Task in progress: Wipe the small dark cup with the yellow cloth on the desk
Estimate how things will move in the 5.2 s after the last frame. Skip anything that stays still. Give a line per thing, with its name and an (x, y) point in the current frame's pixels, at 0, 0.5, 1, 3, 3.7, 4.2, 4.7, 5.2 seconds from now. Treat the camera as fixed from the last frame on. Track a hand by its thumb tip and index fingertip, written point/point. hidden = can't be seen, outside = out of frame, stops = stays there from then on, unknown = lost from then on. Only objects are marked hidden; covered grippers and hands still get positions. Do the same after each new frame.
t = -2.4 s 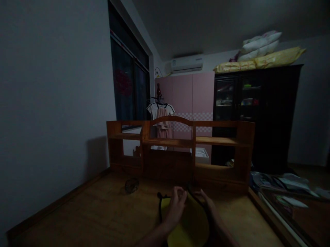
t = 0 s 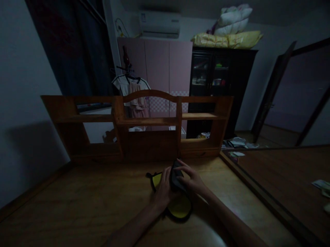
small dark glass cup: (174, 183) (176, 180) (177, 180) (177, 177) (181, 183) (182, 188) (177, 185) (179, 187)
yellow cloth with black trim: (174, 196) (173, 195) hidden (175, 202) (177, 209) (181, 207) (168, 195) (170, 192)
left hand: (179, 188)/(175, 167) (176, 186)/(178, 167) (176, 185)/(177, 167) (177, 191)/(182, 171) (185, 197)/(189, 179) (188, 201)/(188, 177) (183, 192)/(178, 172) (182, 194)/(181, 175)

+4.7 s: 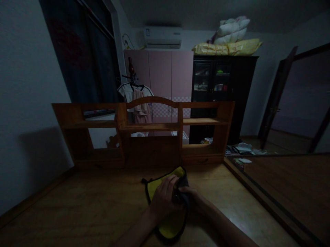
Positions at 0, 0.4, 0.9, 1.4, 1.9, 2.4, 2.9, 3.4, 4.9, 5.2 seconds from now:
small dark glass cup: (177, 194) (180, 197) (181, 202) (180, 196) (177, 191) (178, 189) (180, 191) (180, 192) (178, 192) (177, 192)
left hand: (184, 202)/(179, 180) (183, 205)/(182, 183) (185, 216)/(185, 188) (182, 207)/(182, 184) (179, 202)/(178, 181) (178, 195)/(176, 174) (176, 198)/(180, 176) (173, 199)/(183, 179) (172, 199)/(179, 175) (177, 198)/(176, 173)
right hand: (181, 190)/(176, 186) (180, 192)/(178, 176) (180, 195)/(177, 184) (183, 188)/(179, 174) (183, 184)/(182, 177) (180, 189)/(176, 186) (182, 193)/(177, 180) (180, 190)/(177, 179) (180, 186)/(177, 186) (180, 186)/(177, 186)

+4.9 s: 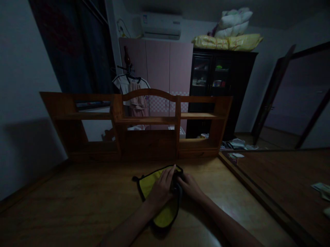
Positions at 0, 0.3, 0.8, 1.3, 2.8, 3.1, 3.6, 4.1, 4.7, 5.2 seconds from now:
left hand: (169, 189)/(176, 167) (173, 188)/(173, 164) (175, 188)/(172, 164) (176, 187)/(171, 164) (176, 189)/(174, 166) (176, 190)/(174, 167) (177, 190)/(174, 167) (176, 190)/(175, 166) (176, 194)/(184, 175) (173, 193)/(180, 174)

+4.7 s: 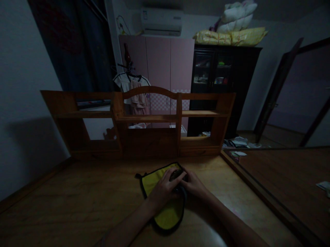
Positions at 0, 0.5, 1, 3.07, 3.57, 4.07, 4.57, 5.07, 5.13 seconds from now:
yellow cloth with black trim: (165, 196) (165, 196) (165, 195) (167, 197) (167, 197) (167, 197) (166, 186) (168, 189) (168, 190)
left hand: (177, 192)/(185, 174) (174, 191)/(181, 173) (176, 193)/(184, 173) (182, 195)/(179, 167) (181, 196)/(179, 167) (180, 195)/(178, 167) (179, 194)/(176, 166) stops

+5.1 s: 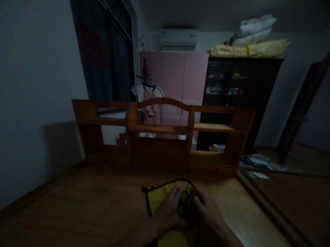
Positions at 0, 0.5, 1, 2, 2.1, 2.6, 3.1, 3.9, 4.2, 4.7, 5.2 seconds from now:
yellow cloth with black trim: (173, 215) (171, 222) (169, 222) (171, 224) stops
left hand: (189, 227)/(184, 185) (187, 230)/(186, 184) (188, 229)/(186, 185) (187, 227)/(188, 190) (187, 226)/(187, 188) (186, 226)/(187, 189) (186, 227)/(191, 192) (185, 228)/(190, 192) (186, 227)/(193, 200) (186, 225)/(194, 205) (187, 227)/(190, 196)
right hand: (195, 197)/(190, 198) (189, 200)/(192, 208) (187, 204)/(185, 188) unknown

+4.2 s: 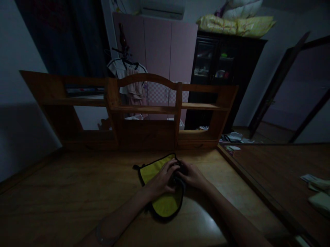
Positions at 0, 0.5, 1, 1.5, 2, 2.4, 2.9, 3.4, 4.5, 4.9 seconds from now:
yellow cloth with black trim: (163, 187) (164, 186) (164, 188) (163, 187) (164, 187) (166, 188) (166, 190) (166, 196) (163, 195) (163, 195)
left hand: (175, 188)/(181, 167) (176, 187)/(182, 171) (176, 188)/(179, 165) (176, 187)/(179, 165) (176, 186)/(177, 164) (179, 185)/(178, 164) (180, 187)/(176, 164) (180, 191)/(176, 165) (179, 186)/(174, 161) (179, 186)/(175, 161)
right hand: (177, 173)/(176, 164) (183, 171)/(177, 162) (179, 172)/(176, 169) (179, 171)/(175, 166) (180, 170)/(175, 167) (181, 174)/(176, 169) (182, 172)/(177, 169) (184, 175)/(178, 174) (182, 167)/(181, 174) (182, 167)/(184, 173)

